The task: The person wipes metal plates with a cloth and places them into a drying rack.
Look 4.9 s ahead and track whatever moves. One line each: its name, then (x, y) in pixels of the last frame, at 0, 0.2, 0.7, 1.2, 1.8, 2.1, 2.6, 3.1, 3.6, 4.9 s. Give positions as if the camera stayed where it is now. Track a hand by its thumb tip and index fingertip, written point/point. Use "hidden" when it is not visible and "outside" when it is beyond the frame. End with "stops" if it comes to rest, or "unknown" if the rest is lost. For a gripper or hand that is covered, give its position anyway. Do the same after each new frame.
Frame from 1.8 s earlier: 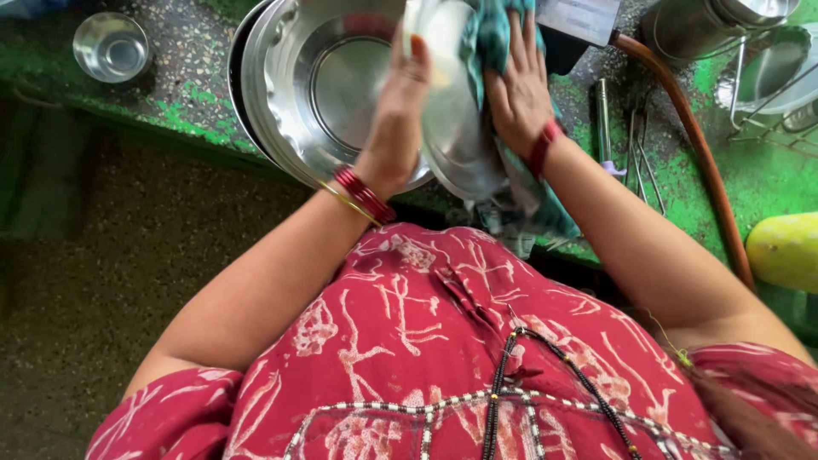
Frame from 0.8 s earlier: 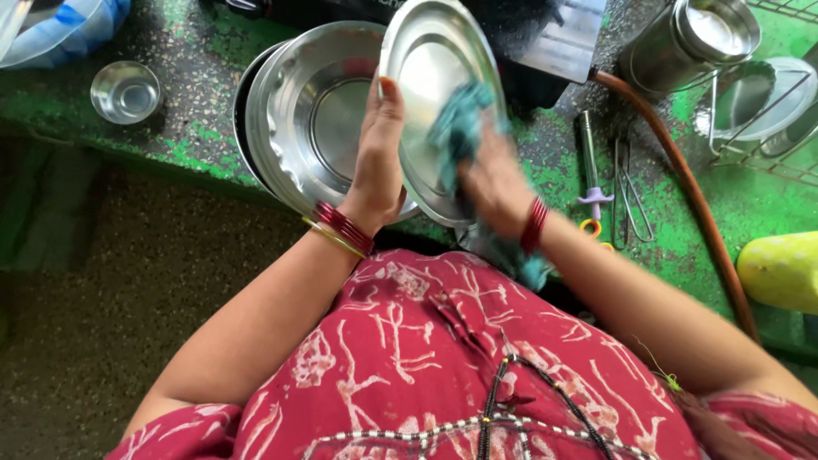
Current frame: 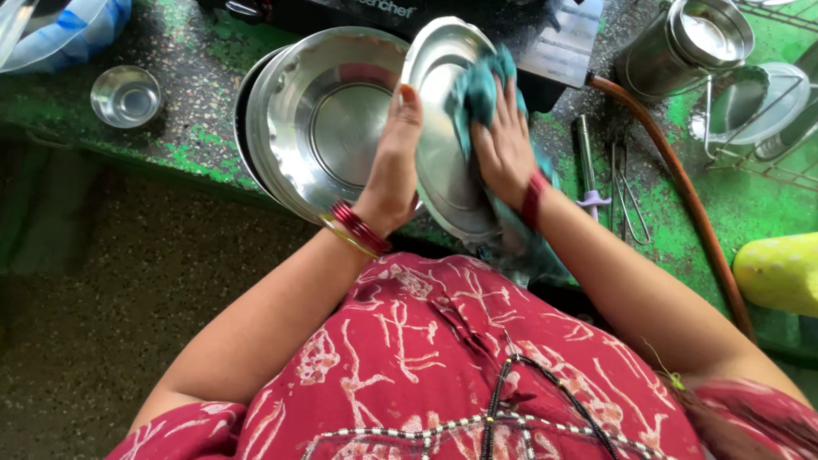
flat steel plate: (454, 128) (464, 121) (468, 128) (470, 130) (442, 94) (444, 96) (445, 113) (451, 110) (442, 115) (453, 138)
teal patterned cloth: (492, 134) (458, 160) (469, 156) (475, 115) (446, 189) (461, 201) (490, 203) (511, 185) (511, 170) (467, 163)
left hand: (406, 94)/(410, 75) (408, 95)/(430, 78) (410, 99)/(421, 76) (421, 104)/(432, 76) (371, 78)/(390, 52) (383, 77)/(403, 44) (390, 92)/(406, 59) (409, 103)/(410, 66) (384, 89)/(400, 62) (414, 119)/(409, 87)
right hand: (477, 128)/(479, 81) (449, 192)/(439, 139) (444, 157)/(435, 105) (464, 122)/(468, 64) (456, 216)/(433, 186) (472, 206)/(450, 186) (498, 198)/(471, 184) (517, 165)/(491, 157) (516, 154)/(496, 144) (470, 161)/(444, 143)

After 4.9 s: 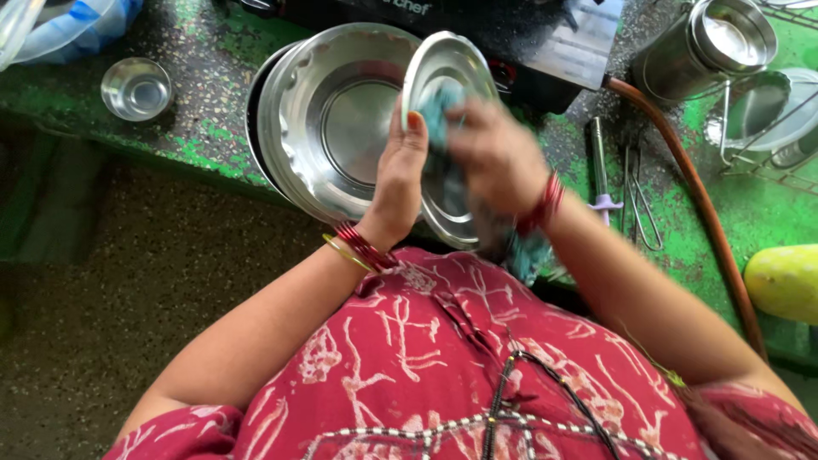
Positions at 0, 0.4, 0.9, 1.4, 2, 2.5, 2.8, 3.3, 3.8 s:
flat steel plate: (452, 134) (442, 107) (462, 117) (464, 126) (457, 127) (450, 117) (472, 126) (478, 134) (484, 131)
teal patterned cloth: (467, 160) (452, 198) (456, 157) (464, 147) (497, 112) (495, 120) (476, 103) (497, 89) (539, 135)
left hand: (413, 115)/(409, 82) (398, 99)/(405, 67) (394, 102)/(415, 79) (405, 113)/(422, 77) (406, 112)/(420, 70) (396, 92)/(416, 57) (424, 106)/(438, 68) (450, 123)/(450, 81) (451, 128)/(452, 74)
right hand: (470, 157)/(444, 140) (480, 211)/(451, 199) (450, 198)/(432, 149) (443, 168)/(434, 111) (476, 128)/(478, 76) (477, 136)/(478, 84) (457, 125)/(458, 70) (468, 100)/(485, 42) (538, 61)/(543, 38)

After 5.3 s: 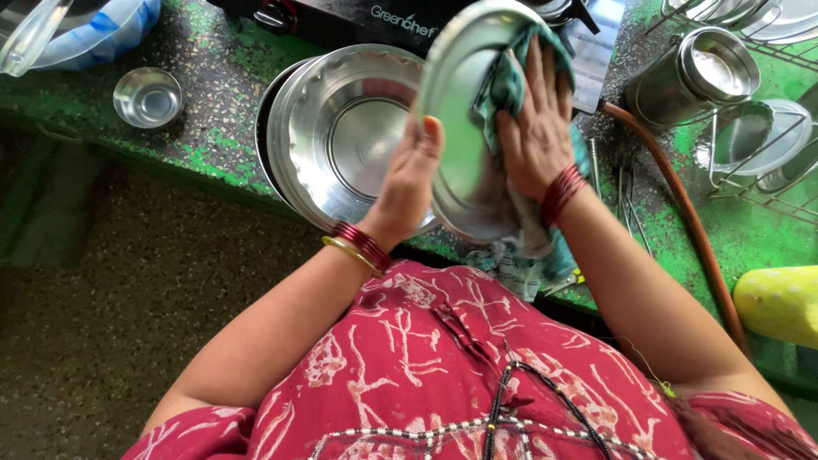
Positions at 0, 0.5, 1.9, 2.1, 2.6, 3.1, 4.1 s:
flat steel plate: (483, 121) (466, 114) (473, 143) (483, 137) (487, 140) (445, 91) (528, 158)
teal patterned cloth: (527, 128) (514, 142) (508, 146) (480, 172) (489, 183) (515, 234) (518, 244)
left hand: (428, 127)/(439, 96) (412, 120)/(423, 84) (432, 135)/(435, 103) (438, 134)/(443, 108) (448, 143)/(449, 117) (395, 99)/(392, 50) (412, 87)/(476, 101)
right hand: (500, 117)/(507, 50) (486, 117)/(499, 57) (483, 134)/(488, 79) (458, 184)/(454, 125) (464, 200)/(468, 143) (502, 217)/(499, 193) (586, 243)/(586, 229)

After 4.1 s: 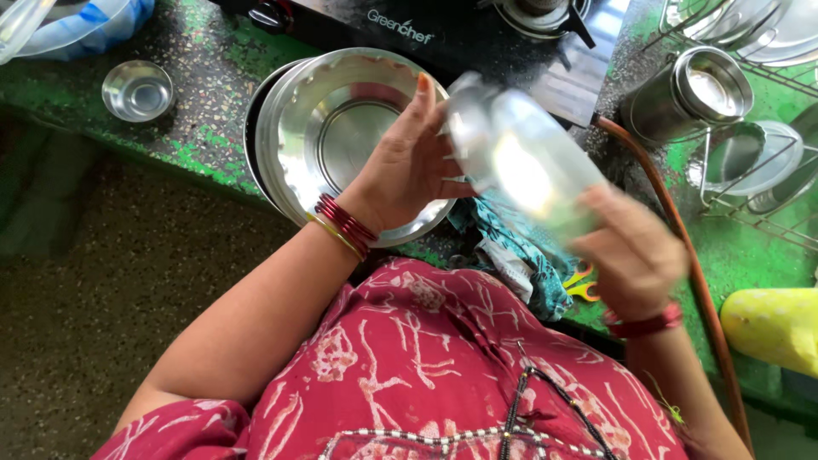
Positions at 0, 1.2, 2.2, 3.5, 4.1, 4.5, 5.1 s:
flat steel plate: (530, 166) (514, 161) (525, 147) outside outside (797, 7) (772, 7)
teal patterned cloth: (518, 253) (518, 178) (555, 156) (499, 241) stops
left hand: (417, 90)/(480, 107) (494, 150)/(524, 146) (488, 151)/(520, 164) outside outside outside outside
right hand: (586, 255)/(587, 241) (549, 135)/(555, 76) (570, 125)/(594, 71) outside (813, 70)/outside (808, 55)/outside (784, 69)/outside

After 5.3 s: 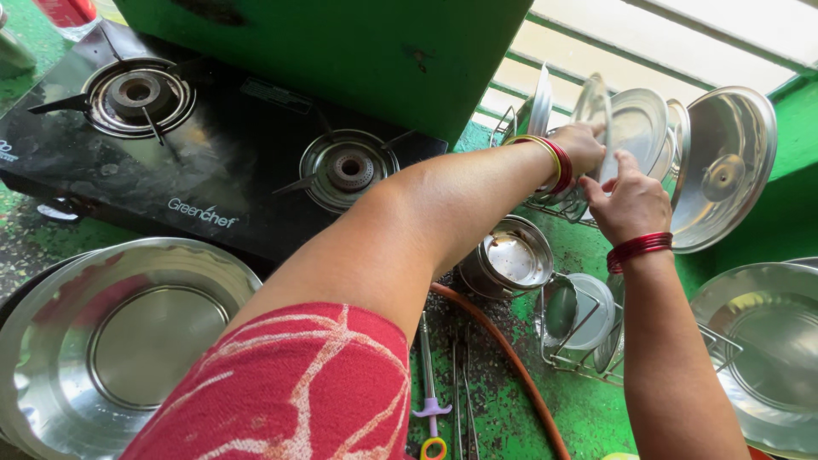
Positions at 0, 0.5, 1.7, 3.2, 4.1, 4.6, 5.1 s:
flat steel plate: (593, 134) (624, 158) (587, 143) stops
teal patterned cloth: (314, 388) (314, 388) (314, 388) (356, 349) (344, 354) (347, 337) (351, 330)
deep steel plate with scalloped rim: (143, 342) (143, 342) (143, 342) (179, 311) (185, 303) (170, 297) (148, 299)
left hand: (604, 149)/(610, 127) (601, 137)/(605, 118) (128, 255)/(128, 237) (118, 258)/(95, 247) (104, 243)/(92, 239) (78, 248)/(66, 245) (86, 252)/(93, 250)
right hand: (586, 183)/(618, 154) (645, 179)/(680, 144) (438, 320)/(440, 277) (310, 345)/(314, 305) (300, 349)/(302, 311) (319, 322)/(323, 291) (324, 317)/(327, 287)

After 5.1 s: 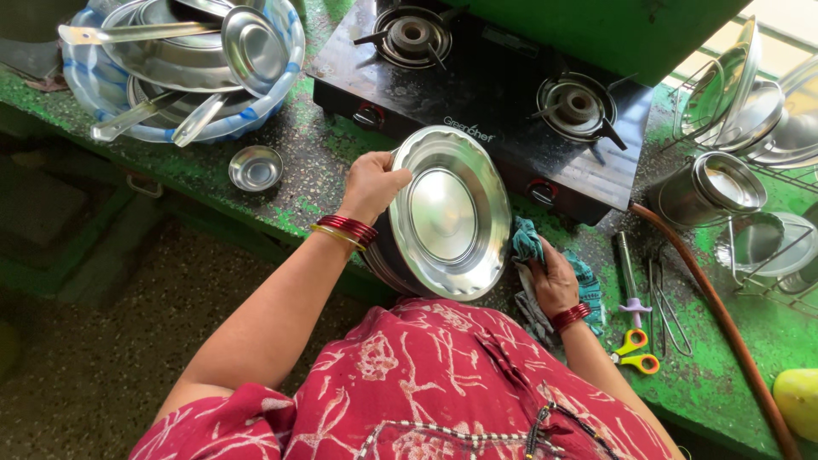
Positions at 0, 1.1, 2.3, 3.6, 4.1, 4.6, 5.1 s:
teal patterned cloth: (550, 275) (581, 278) (599, 238) (582, 239) (584, 230) (582, 238) (563, 280)
deep steel plate with scalloped rim: (446, 213) (547, 247) (577, 230) (557, 233) (559, 235) (567, 234) (568, 240)
left hand: (410, 173)/(407, 174) (546, 207)/(571, 184) (584, 219)/(594, 194) (559, 206)/(562, 185) (562, 207)/(567, 187) (570, 206)/(575, 187) (574, 204)/(578, 184)
right hand: (530, 260)/(536, 235) (590, 270)/(601, 247) (577, 209)/(613, 193) (560, 219)/(587, 201) (554, 206)/(578, 184) (545, 215)/(563, 194) (532, 268)/(528, 237)

